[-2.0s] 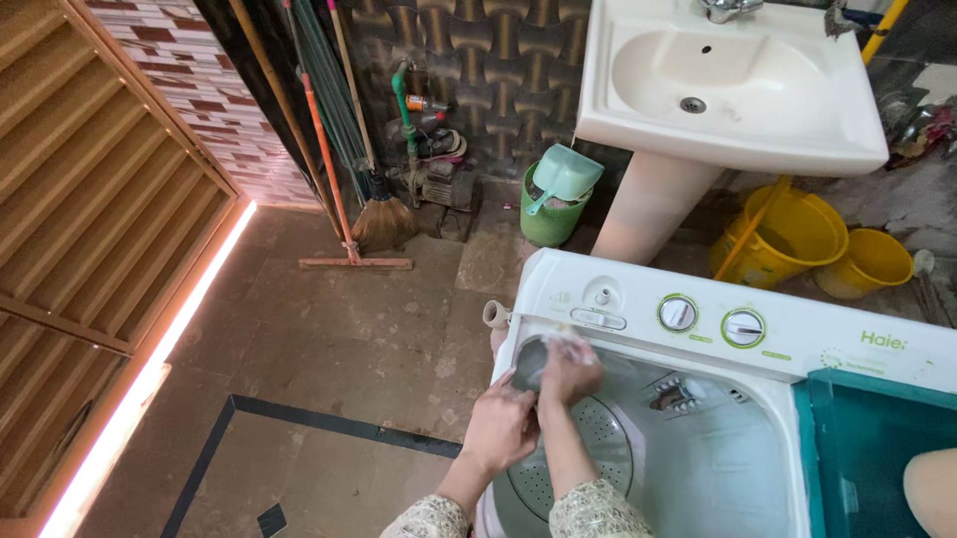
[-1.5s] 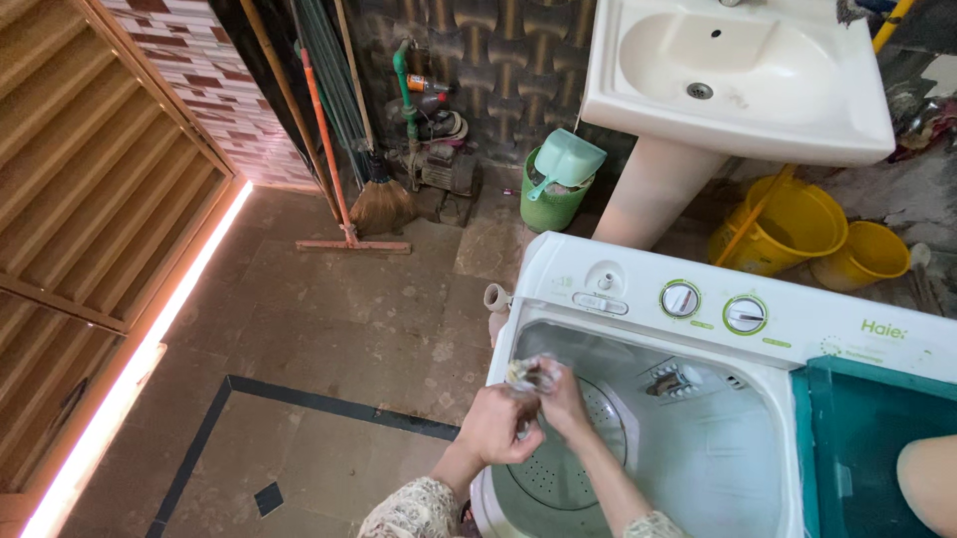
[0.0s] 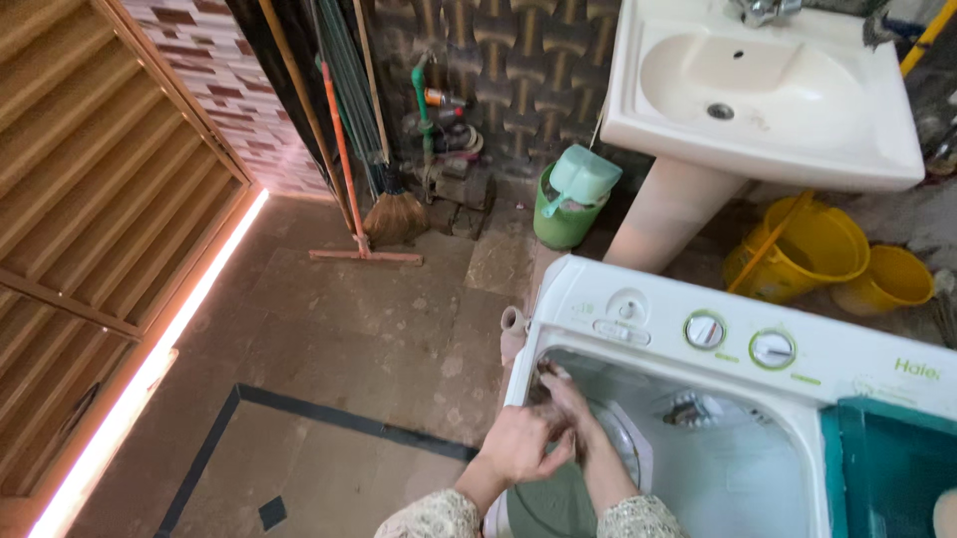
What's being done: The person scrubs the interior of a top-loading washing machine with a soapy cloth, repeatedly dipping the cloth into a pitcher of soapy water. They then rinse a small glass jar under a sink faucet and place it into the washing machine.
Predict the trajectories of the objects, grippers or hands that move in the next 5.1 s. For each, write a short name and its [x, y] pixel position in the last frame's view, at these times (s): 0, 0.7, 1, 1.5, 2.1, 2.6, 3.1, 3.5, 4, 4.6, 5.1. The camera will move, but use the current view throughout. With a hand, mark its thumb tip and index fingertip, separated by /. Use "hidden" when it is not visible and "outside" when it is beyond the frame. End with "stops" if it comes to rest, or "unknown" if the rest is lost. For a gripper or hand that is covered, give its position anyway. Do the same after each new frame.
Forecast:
small yellowish soapy cloth: [544, 371] [540, 396] [553, 431] [579, 499] outside outside outside outside outside outside outside
left hand: [570, 439]/[558, 433] [571, 433]/[562, 426] [573, 444]/[554, 445] [574, 501]/[552, 504] outside outside outside outside outside outside outside
right hand: [544, 370]/[535, 361] [546, 401]/[530, 392] [519, 441]/[512, 441] outside/[504, 530] outside outside outside outside outside outside outside

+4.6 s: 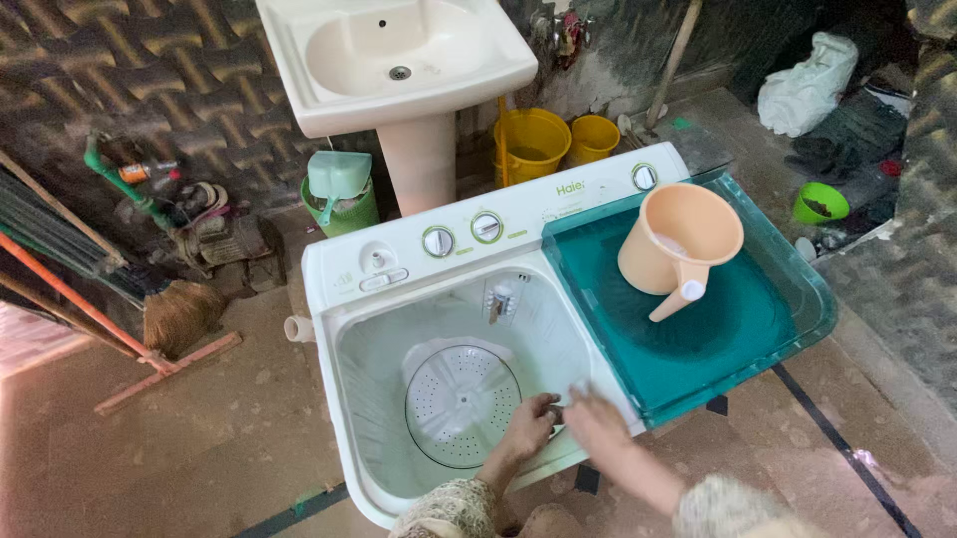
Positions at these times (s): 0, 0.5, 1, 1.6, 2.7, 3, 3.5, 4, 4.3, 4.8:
small yellowish soapy cloth: [577, 395] [578, 382] [575, 368] [566, 344] [534, 301] [549, 317] [520, 287] [547, 309] [531, 274] [536, 307]
left hand: [552, 416]/[555, 397] [558, 411]/[571, 397] [566, 377]/[563, 362] [565, 353]/[564, 344] [534, 300]/[533, 296] [551, 316]/[552, 315] [518, 283]/[517, 284] [546, 311]/[544, 306] [522, 269]/[513, 270] [542, 307]/[530, 293]
right hand: [586, 416]/[583, 405] [579, 400]/[580, 397] [577, 392]/[585, 362] [587, 394]/[589, 363] [570, 363]/[570, 340] [574, 362]/[572, 338] [574, 360]/[569, 331] stops

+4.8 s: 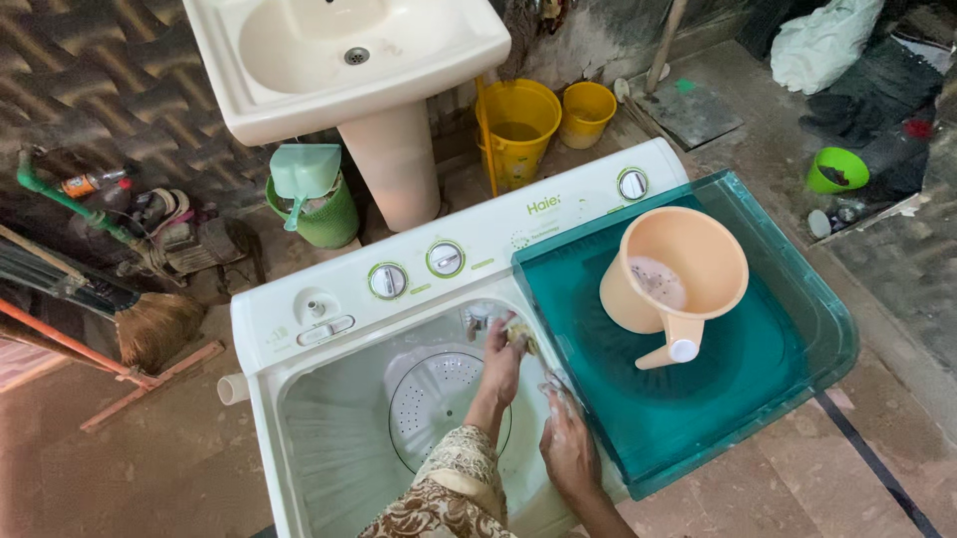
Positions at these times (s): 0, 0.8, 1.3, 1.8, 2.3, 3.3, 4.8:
small yellowish soapy cloth: [519, 336] [492, 306] [535, 339] [517, 338] [484, 317] [488, 315] [484, 323]
left hand: [525, 338]/[512, 318] [503, 307]/[478, 298] [533, 347]/[520, 337] [511, 345]/[503, 329] [494, 315]/[484, 314] [499, 314]/[494, 312] [452, 312]/[455, 308]
right hand: [556, 420]/[547, 386] [558, 414]/[552, 383] [564, 413]/[561, 382] [540, 409]/[532, 380] [507, 338]/[499, 306] [507, 320]/[503, 285] [487, 301]/[483, 295]

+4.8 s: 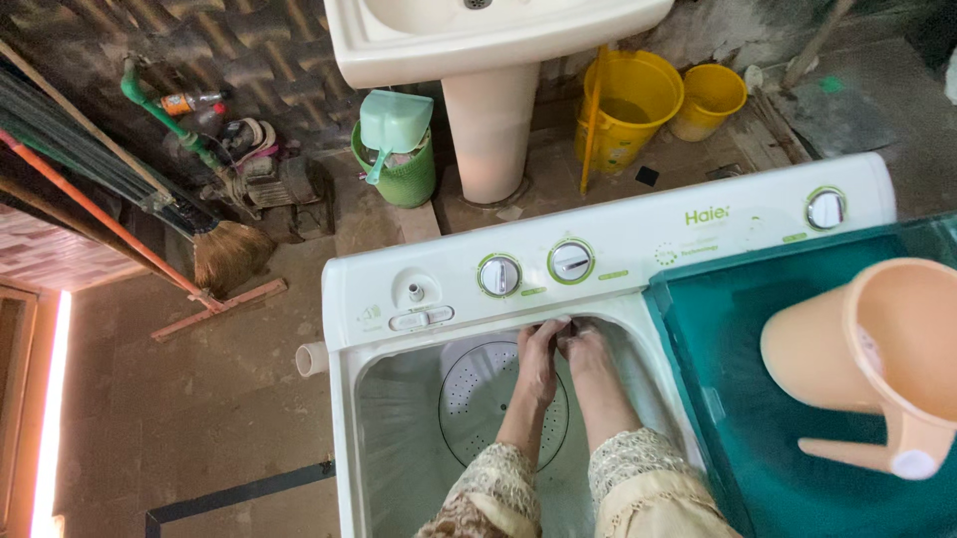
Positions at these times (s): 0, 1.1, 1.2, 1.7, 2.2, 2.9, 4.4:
small yellowish soapy cloth: [573, 329] [594, 341] [590, 337] [594, 341] [600, 338] [568, 327] [595, 340]
left hand: [559, 321]/[559, 314] [544, 319]/[547, 317] [546, 319]/[546, 315] [542, 317]/[539, 308] [549, 314]/[547, 309] [547, 313]/[543, 306] [550, 317]/[548, 312]
right hand: [580, 304]/[576, 297] [597, 318]/[591, 310] [591, 318]/[584, 311] [595, 328]/[589, 323] [602, 329]/[597, 323] [560, 317]/[554, 313] [602, 374]/[599, 365]

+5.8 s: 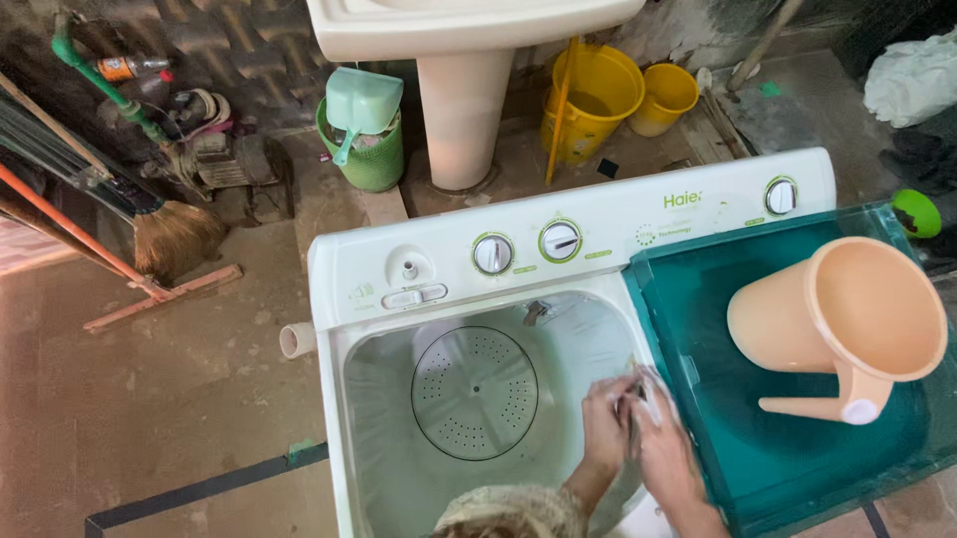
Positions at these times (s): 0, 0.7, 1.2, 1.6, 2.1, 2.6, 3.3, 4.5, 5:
small yellowish soapy cloth: [631, 377] [600, 335] [601, 332] [626, 358] [619, 361] [588, 355] [578, 368] [566, 324] [572, 321]
left hand: [621, 395]/[631, 376] [599, 348]/[603, 337] [605, 353]/[609, 347] [628, 393]/[627, 380] [636, 408]/[627, 385] [610, 364]/[596, 354] [601, 370]/[582, 356] [582, 332]/[569, 322] [583, 345]/[571, 319]
right hand: [646, 429]/[631, 401] [653, 439]/[629, 397] [656, 438]/[632, 400] [654, 429]/[633, 396] [643, 426]/[630, 396] [646, 424]/[629, 396] [614, 455]/[617, 412] [618, 463]/[614, 444] [638, 405]/[619, 380]

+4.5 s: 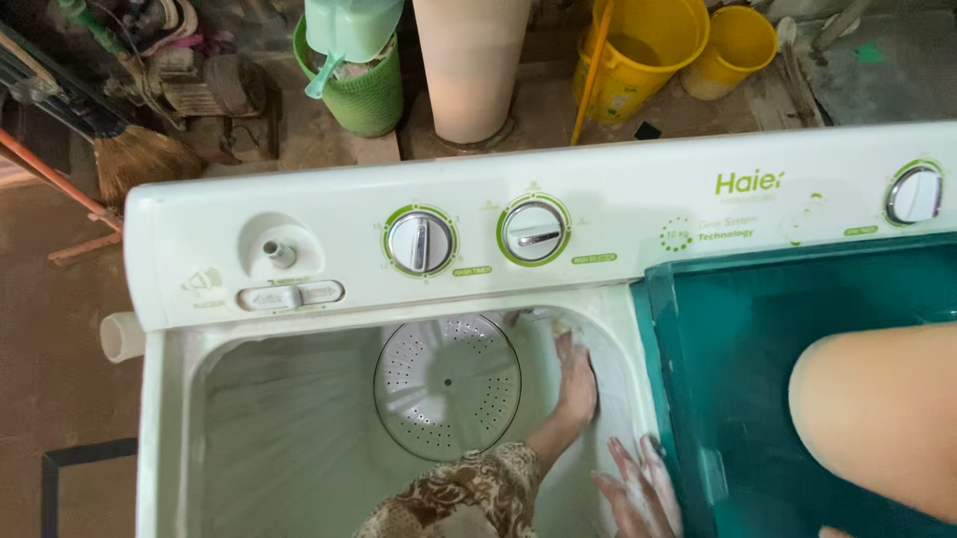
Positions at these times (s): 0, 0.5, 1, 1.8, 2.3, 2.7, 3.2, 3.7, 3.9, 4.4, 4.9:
small yellowish soapy cloth: [562, 329] [569, 326] [559, 328] [560, 339] [623, 391] [570, 446] [600, 460] [620, 476] [608, 384] [624, 452] [624, 349]
left hand: [580, 343]/[568, 325] [579, 360]/[568, 323] [564, 344]/[555, 323] [559, 361]/[550, 333] [631, 413]/[629, 373] [571, 443]/[573, 420] outside/[550, 510] outside outside outside outside
right hand: [605, 510]/[604, 484] [629, 470]/[607, 432] [615, 470]/[607, 438] [621, 467]/[602, 435] [644, 525]/[639, 444] [589, 506]/[564, 464] [602, 492]/[596, 474] [618, 513]/[617, 502] [605, 457]/[605, 407] [602, 505]/[600, 490] [615, 411]/[618, 361]

